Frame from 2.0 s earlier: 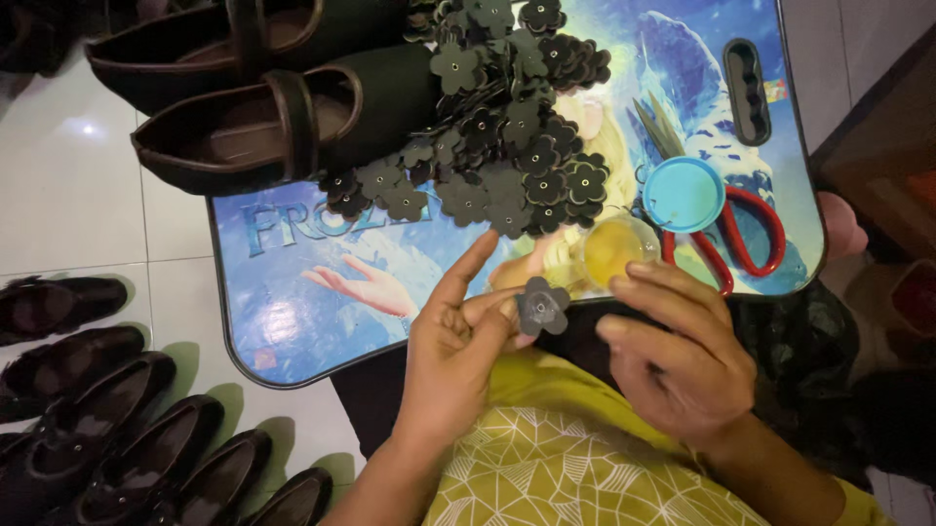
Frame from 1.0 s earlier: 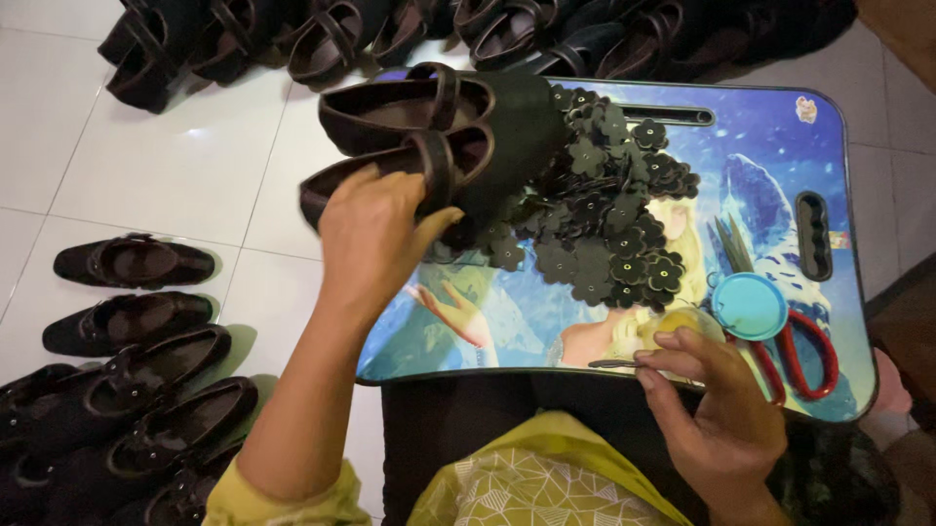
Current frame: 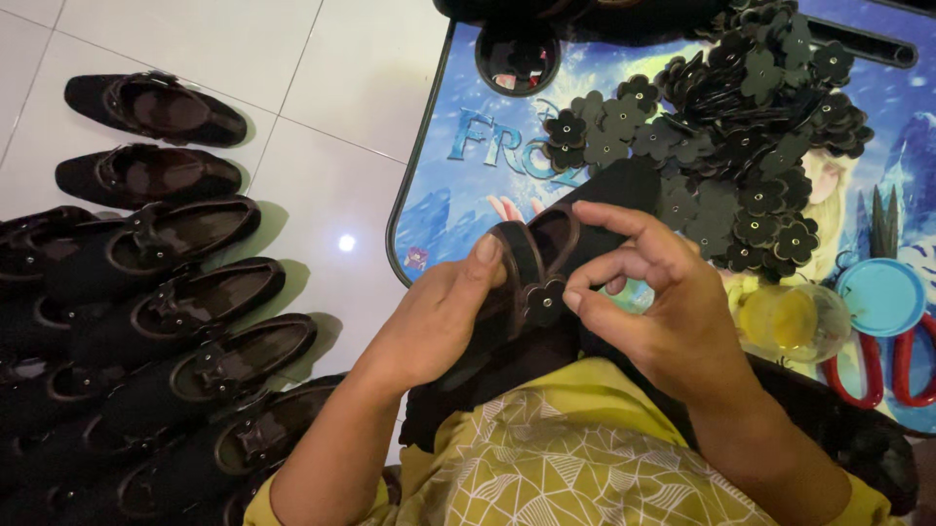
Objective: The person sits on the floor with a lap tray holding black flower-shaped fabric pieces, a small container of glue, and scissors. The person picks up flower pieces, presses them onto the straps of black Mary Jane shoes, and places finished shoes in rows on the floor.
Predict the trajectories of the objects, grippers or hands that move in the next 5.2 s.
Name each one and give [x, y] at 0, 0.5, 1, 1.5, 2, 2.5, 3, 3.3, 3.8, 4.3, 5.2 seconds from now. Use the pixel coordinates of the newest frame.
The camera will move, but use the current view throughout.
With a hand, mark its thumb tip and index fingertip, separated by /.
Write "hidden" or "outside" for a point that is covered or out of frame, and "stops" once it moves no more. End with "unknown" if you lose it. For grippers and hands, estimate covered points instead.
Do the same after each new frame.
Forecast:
black fabric flower: [546, 302] [534, 306] [533, 299] [525, 293] stops
left hand: [485, 240]/[499, 293] [493, 258]/[513, 301] [538, 315]/[534, 304] [527, 300]/[517, 296] [518, 289]/[490, 303] [517, 289]/[523, 308] [516, 288]/[530, 303] [515, 286]/[527, 302] [520, 291]/[523, 309] [521, 289]/[532, 303] [519, 289]/[533, 300]
right hand: [573, 302]/[580, 215] [557, 307]/[560, 216] [556, 310]/[559, 222] [562, 304]/[573, 211] [563, 313]/[606, 255] [555, 304]/[609, 265] [623, 350]/[725, 309] [607, 350]/[646, 318] [554, 312]/[558, 298] [565, 310]/[568, 305] [769, 384]/[923, 374]

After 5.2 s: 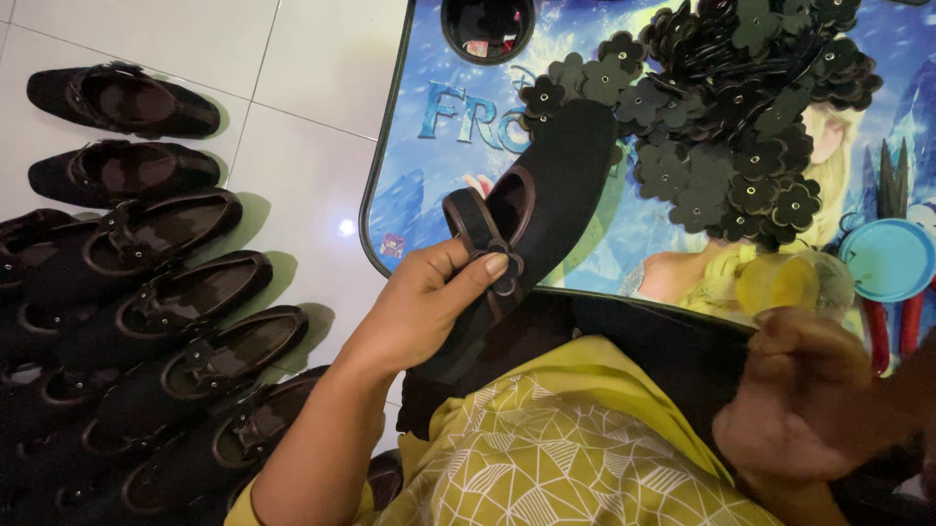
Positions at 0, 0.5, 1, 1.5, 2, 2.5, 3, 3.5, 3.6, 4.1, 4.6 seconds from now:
black Mary Jane shoe with brown trim: [518, 231] [512, 227] [506, 223] [518, 231] [452, 192] [506, 157] [518, 164] stops
black fabric flower: [505, 269] [495, 259] [490, 255] [508, 274] [513, 227] [520, 171] [527, 103] stops
black fabric flower: hidden hidden hidden hidden hidden hidden hidden hidden hidden [635, 228] [615, 242]
black fabric flower: hidden hidden hidden hidden hidden hidden hidden [685, 232] [680, 232] [651, 264] [651, 264]
left hand: [498, 262]/[514, 273] [488, 253]/[502, 274] [483, 246]/[499, 264] [476, 242]/[496, 276] [453, 271]/[453, 262] [625, 185]/[587, 110] [684, 227]/[696, 179] [670, 226]/[675, 207] [662, 227]/[667, 205] [644, 238]/[654, 194] [640, 245]/[638, 199]
right hand: [761, 352]/[922, 335] [652, 316]/[752, 212] [636, 358]/[672, 254] [637, 387]/[640, 324] [722, 383]/[771, 335] [776, 336]/[830, 303] [736, 340]/[787, 304] [750, 370]/[795, 342] [746, 373]/[791, 347] [846, 411]/[816, 371] outside

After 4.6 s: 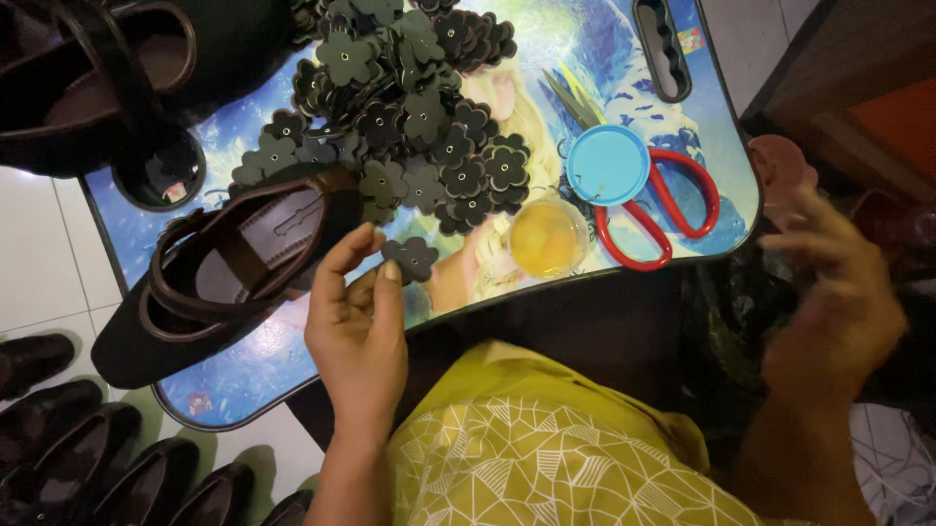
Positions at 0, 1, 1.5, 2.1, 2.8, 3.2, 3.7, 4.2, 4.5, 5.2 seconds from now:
black fabric flower: [366, 281] [440, 295] [450, 304] [456, 310] [427, 301] [427, 303] [465, 308] [467, 307] [454, 312] [366, 311]
left hand: [390, 270]/[364, 230] [413, 313]/[382, 239] [413, 323]/[384, 252] [418, 324]/[394, 255] [394, 313]/[364, 254] [396, 313]/[367, 256] [432, 324]/[406, 255] [434, 328]/[403, 257] [421, 327]/[393, 259] [293, 343]/[267, 324]
right hand: [851, 290]/[784, 249] [471, 309]/[439, 286] [498, 309]/[450, 292] [514, 315]/[465, 301] [535, 295]/[565, 265] [534, 296]/[578, 271] [512, 353]/[475, 316] [507, 338]/[457, 318] [516, 346]/[470, 327] [404, 305]/[384, 256]

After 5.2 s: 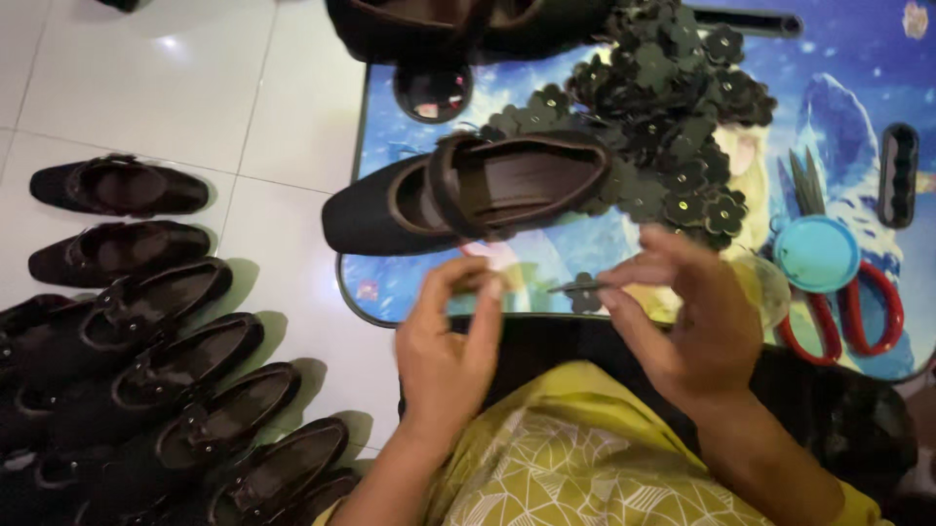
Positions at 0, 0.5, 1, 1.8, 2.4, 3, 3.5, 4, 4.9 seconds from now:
black Mary Jane shoe with brown trim: [465, 193] [455, 207] [449, 267] [448, 268] [458, 287] [457, 237] [461, 242] [461, 245] [460, 251]
black fabric flower: [459, 139] hidden hidden hidden hidden [449, 188] [452, 192] [457, 197] [452, 200]
black fabric flower: [579, 288] [507, 248] [487, 283] [483, 283] [482, 311] [498, 272] hidden hidden [485, 292]
left hand: [493, 286]/[477, 260] [475, 253]/[447, 237] [479, 321]/[451, 282] [490, 298]/[455, 283] [486, 325]/[457, 317] [482, 282]/[459, 283] [491, 267]/[453, 295] [483, 285]/[458, 287] [603, 344]/[608, 335]
right hand: [607, 298]/[638, 250] [540, 252]/[553, 167] [520, 281]/[500, 199] [520, 283]/[495, 213] [505, 326]/[494, 239] [544, 308]/[579, 217] [754, 344]/[878, 304] [824, 368]/outside [778, 357]/[827, 321]

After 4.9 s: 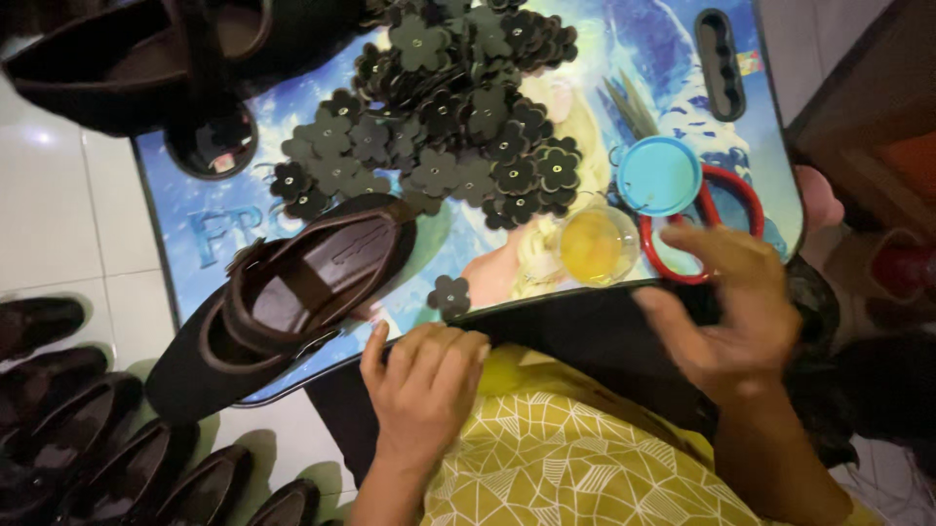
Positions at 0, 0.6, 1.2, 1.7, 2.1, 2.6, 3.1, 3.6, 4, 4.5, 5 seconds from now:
black Mary Jane shoe with brown trim: [285, 304] [285, 304] [285, 304] [285, 304] [285, 304] [285, 304] [285, 304] [285, 304] [285, 304] [247, 305] [246, 289]
black fabric flower: [249, 256] [249, 256] [249, 256] [249, 256] [249, 256] [249, 256] [249, 256] [249, 256] [249, 256] [227, 228] hidden
black fabric flower: [314, 342] [314, 342] [314, 342] [314, 342] [314, 342] [314, 342] [314, 342] [314, 342] [314, 342] [290, 325] [262, 306]
black fabric flower: [449, 297] [456, 301] [458, 311] [532, 332] [523, 338] [505, 342] [488, 338] [466, 363] [375, 388] [246, 324] [214, 267]
left hand: [479, 336]/[476, 327] [458, 319]/[440, 280] [467, 322]/[451, 294] [509, 352]/[471, 263] [489, 363]/[424, 269] [476, 362]/[404, 272] [465, 361]/[398, 274] [435, 378]/[382, 288] [356, 390]/[350, 344] [162, 297]/[173, 229] [216, 263]/[145, 180]
right hand: [644, 290]/[667, 244] [572, 305]/[597, 251] [587, 333]/[623, 289] [584, 349]/[556, 335] [560, 368]/[532, 350] [558, 361]/[525, 341] [546, 365]/[510, 343] [521, 342]/[504, 327] [416, 359]/[383, 302] [295, 290]/[228, 190] [266, 236]/[200, 148]

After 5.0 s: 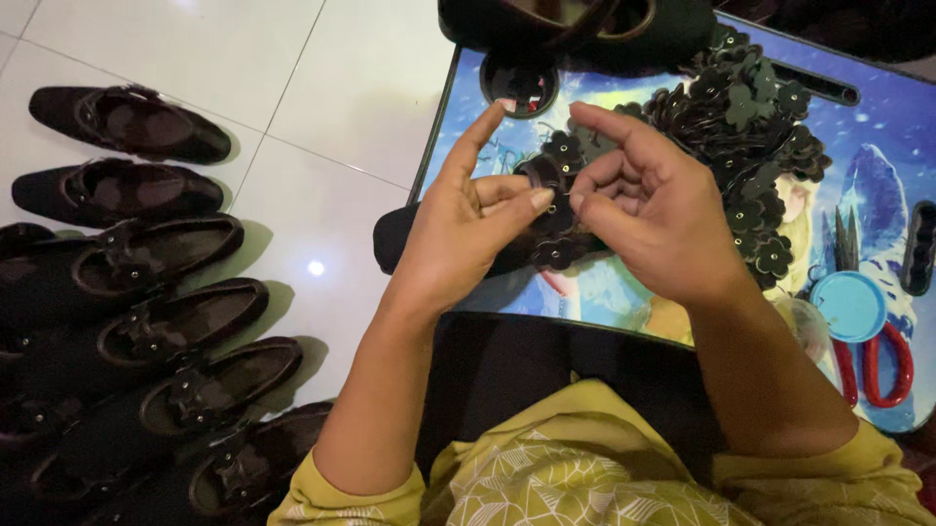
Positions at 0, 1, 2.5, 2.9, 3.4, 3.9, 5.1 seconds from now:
black Mary Jane shoe with brown trim: [519, 231] [519, 240] [542, 256] stops
black fabric flower: [553, 253] [555, 262] [544, 303] stops
black fabric flower: [553, 205] [551, 213] [530, 276] stops
black fabric flower: hidden hidden [783, 272] [745, 269] [733, 314] [669, 349] [706, 380]
left hand: [543, 201]/[502, 108] [542, 221]/[501, 118] [450, 291]/[401, 206] [644, 383]/[646, 372] [738, 359]/[725, 301] [663, 357]/[663, 343] [682, 381]/[684, 321]
right hand: [579, 201]/[578, 113] [575, 210]/[583, 119] [779, 284]/[845, 194] [737, 286]/[757, 191] [756, 330]/[829, 243] [739, 380]/[779, 345] [763, 435]/[765, 395]

